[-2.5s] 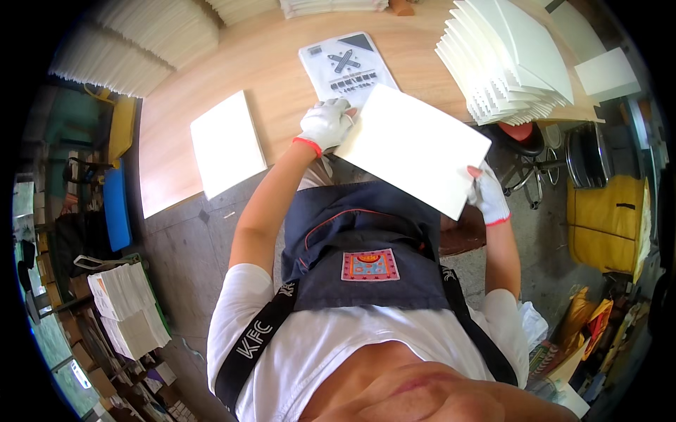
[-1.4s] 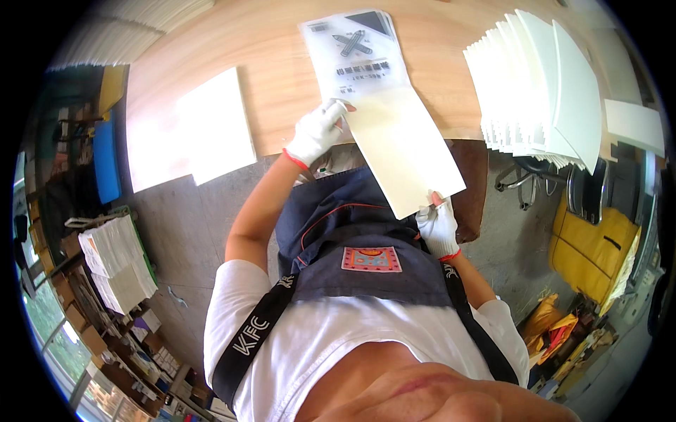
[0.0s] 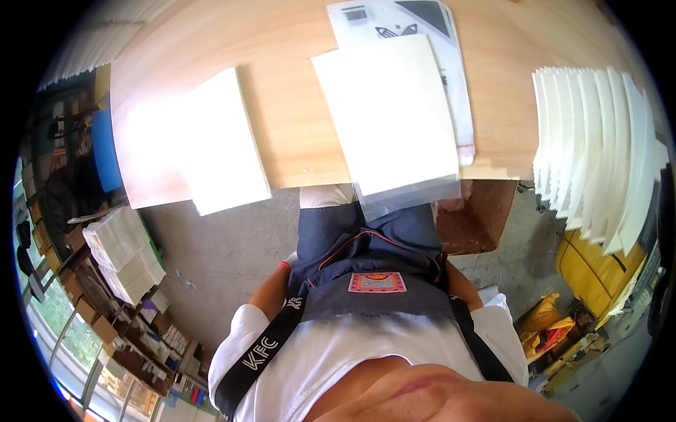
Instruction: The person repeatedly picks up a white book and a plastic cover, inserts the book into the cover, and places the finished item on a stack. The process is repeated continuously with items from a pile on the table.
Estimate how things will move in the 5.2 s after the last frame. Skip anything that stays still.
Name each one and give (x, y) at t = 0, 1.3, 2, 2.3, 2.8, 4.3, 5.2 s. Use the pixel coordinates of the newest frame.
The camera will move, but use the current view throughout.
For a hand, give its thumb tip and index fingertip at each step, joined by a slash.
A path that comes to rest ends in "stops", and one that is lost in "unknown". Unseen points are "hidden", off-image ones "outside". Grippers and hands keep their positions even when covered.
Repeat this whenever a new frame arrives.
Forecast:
white book: (389, 114) (389, 114) (389, 114) (387, 113) (373, 119) (224, 129) (224, 129)
clear printed plastic cover: (391, 122) (391, 91) (390, 121) (386, 114) (372, 116) (224, 129) (224, 129)
white book: (638, 169) (638, 169) (638, 169) (638, 169) (638, 169) (637, 162) (458, 220)
left hand: (303, 251)/(301, 251) (353, 170)/(361, 170) (329, 177)/(327, 174) (356, 177)/(348, 181) (327, 164)/(327, 158) (267, 162)/(262, 155) (372, 116)/(380, 105)
right hand: (433, 254)/(433, 253) (372, 184)/(373, 175) (483, 230)/(482, 216) (437, 180)/(438, 169) (431, 157)/(423, 155) (631, 220)/(619, 208) (517, 225)/(513, 202)

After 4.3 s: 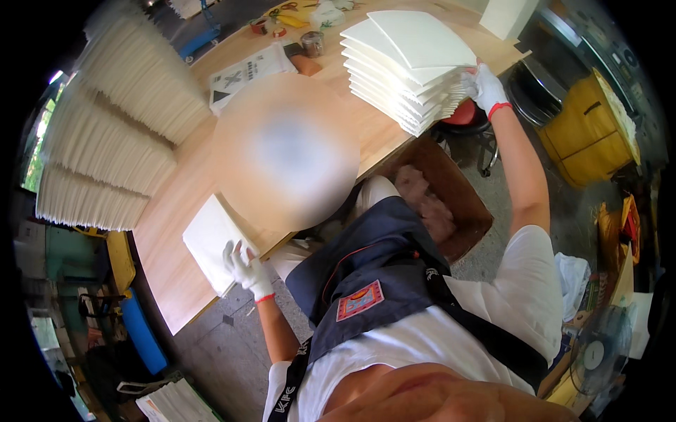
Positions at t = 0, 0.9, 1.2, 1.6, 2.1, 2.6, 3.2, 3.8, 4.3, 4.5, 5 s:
white book: (425, 40) (368, 198) (360, 188) (347, 186) (337, 199) (298, 178) (298, 178) (298, 189) (273, 200) (217, 229) (217, 246)
clear printed plastic cover: hidden (291, 156) (288, 157) (284, 161) (300, 171) (300, 178) (303, 185) (298, 189) (273, 200) (217, 229) (217, 246)
left hand: (248, 250)/(242, 245) (294, 194)/(294, 185) (290, 191)/(294, 185) (304, 198)/(284, 188) (360, 214)/(356, 207) (320, 230)/(324, 231) (314, 242)/(315, 243) (300, 234)/(297, 241) (265, 243)/(265, 245) (211, 278)/(213, 274) (224, 309)/(206, 304)
right hand: (478, 59)/(467, 70) (418, 164)/(406, 160) (412, 187)/(404, 186) (398, 192)/(393, 188) (385, 211)/(381, 212) (343, 212)/(335, 213) (423, 167)/(420, 166) (347, 195)/(350, 190) (333, 202)/(333, 207) (271, 228)/(274, 232) (319, 178)/(312, 185)

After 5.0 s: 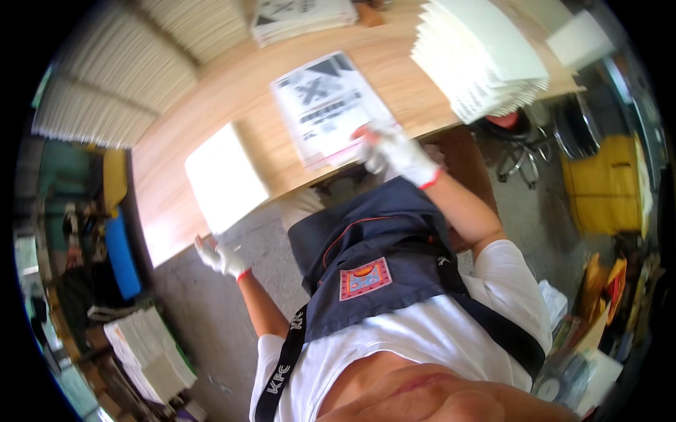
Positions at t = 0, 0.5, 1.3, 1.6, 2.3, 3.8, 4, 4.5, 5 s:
white book: (496, 37) (502, 44) (401, 164) (391, 170) (381, 148) (358, 175) (358, 162) (330, 133) (330, 133)
clear printed plastic cover: (330, 109) (330, 109) (326, 100) (325, 104) (319, 108) (314, 134) (334, 132) (334, 141) (337, 137)
left hand: (217, 247)/(199, 238) (284, 185)/(286, 180) (324, 145)/(329, 130) (319, 145)/(328, 130) (323, 147)/(313, 127) (334, 186)/(346, 179) (355, 193)/(361, 188) (336, 197)/(339, 197) (319, 201)/(324, 199)
right hand: (367, 134)/(355, 139) (532, 77)/(521, 78) (459, 160)/(445, 149) (441, 176)/(429, 168) (416, 179)/(412, 177) (394, 208)/(390, 205) (385, 200)/(380, 199) (365, 181)/(359, 186) (338, 199)/(339, 198)

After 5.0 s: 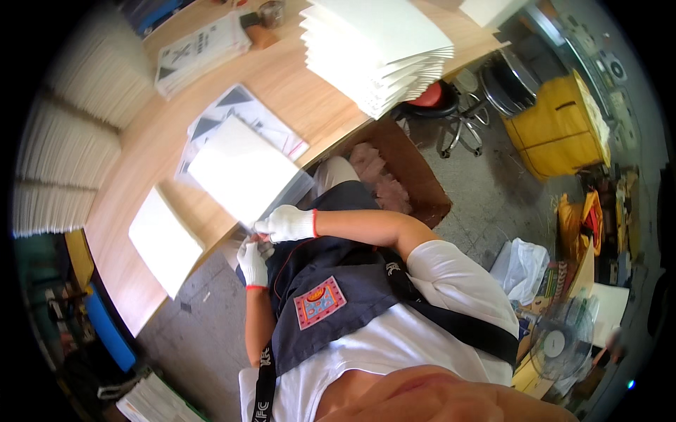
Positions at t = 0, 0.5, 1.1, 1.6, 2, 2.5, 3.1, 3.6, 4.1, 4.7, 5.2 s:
white book: (243, 169) (243, 169) (245, 183) (178, 216) (167, 238) stops
clear printed plastic cover: (249, 174) (251, 179) (245, 183) (178, 217) (167, 238) stops
white book: (386, 23) (386, 23) (386, 23) (386, 23) (386, 23) (399, 28) (404, 22) (312, 181) (291, 182) (289, 195) (288, 197)
clear printed plastic cover: hidden hidden hidden (231, 162) (231, 162) (231, 162) (230, 160) (225, 163) (222, 165) (243, 181) (241, 173)
left hand: (253, 239)/(258, 235) (253, 236)/(250, 236) (243, 228)/(244, 236) (170, 272)/(171, 264) (174, 290)/(159, 285) (245, 212)/(241, 198) (246, 192)/(244, 176) (239, 204)/(239, 193) (244, 201)/(227, 189) (275, 202)/(281, 194) (275, 208)/(282, 201)
right hand: (266, 234)/(267, 232) (369, 180)/(372, 175) (299, 175)/(310, 174) (230, 218)/(236, 221) (228, 226)/(229, 228) (428, 58)/(418, 56) (437, 46)/(428, 41) (363, 175)/(354, 169) (332, 198)/(328, 195) (336, 212)/(330, 205) (334, 218)/(332, 215)

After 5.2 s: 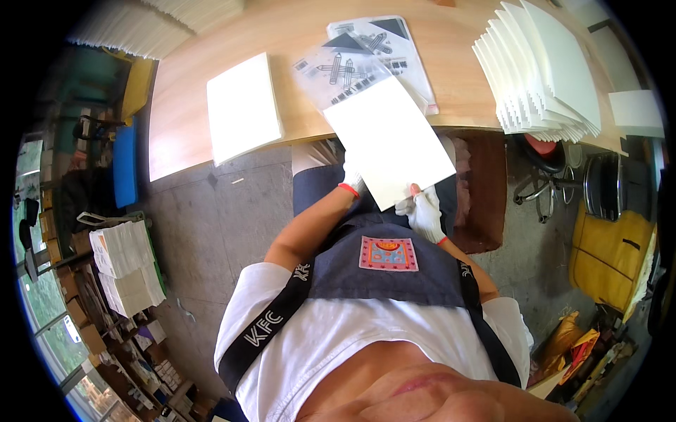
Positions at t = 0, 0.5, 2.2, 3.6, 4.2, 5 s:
white book: (389, 140) (380, 137) (244, 108) stops
clear printed plastic cover: (354, 93) (343, 90) (244, 108) stops
clear printed plastic cover: hidden hidden (344, 82) (344, 82) (354, 77) (348, 66)
left hand: (364, 142)/(374, 140) (350, 140)/(359, 136) (329, 159)/(332, 150) (215, 162)/(205, 153) (367, 120)/(369, 98) (351, 109)/(357, 97)
right hand: (414, 185)/(413, 181) (409, 183)/(407, 176) (480, 197)/(483, 192) (281, 136)/(294, 142) (576, 112)/(565, 103) (592, 114)/(589, 105)

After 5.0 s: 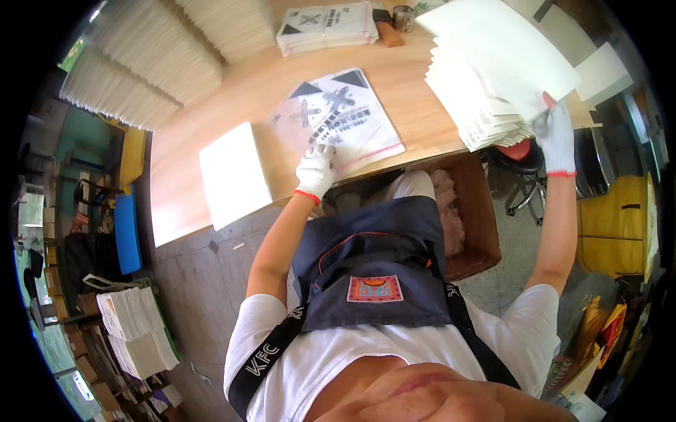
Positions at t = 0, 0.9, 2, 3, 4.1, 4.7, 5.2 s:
white book: (505, 55) (390, 163) (343, 142) (343, 147) (253, 157) (235, 175) (235, 175)
clear printed plastic cover: (319, 124) (317, 124) (347, 147) (346, 154) (253, 157) (235, 175) (235, 175)
left hand: (329, 163)/(332, 152) (317, 163)/(325, 152) (359, 202)/(363, 198) (322, 208)/(321, 200) (228, 205)/(226, 197) (208, 237)/(200, 231) (275, 209)/(274, 195)
right hand: (543, 101)/(539, 93) (431, 183)/(427, 175) (375, 185)/(368, 179) (467, 228)/(468, 221) (308, 178)/(311, 183) (318, 176)/(313, 182) (514, 98)/(500, 99)

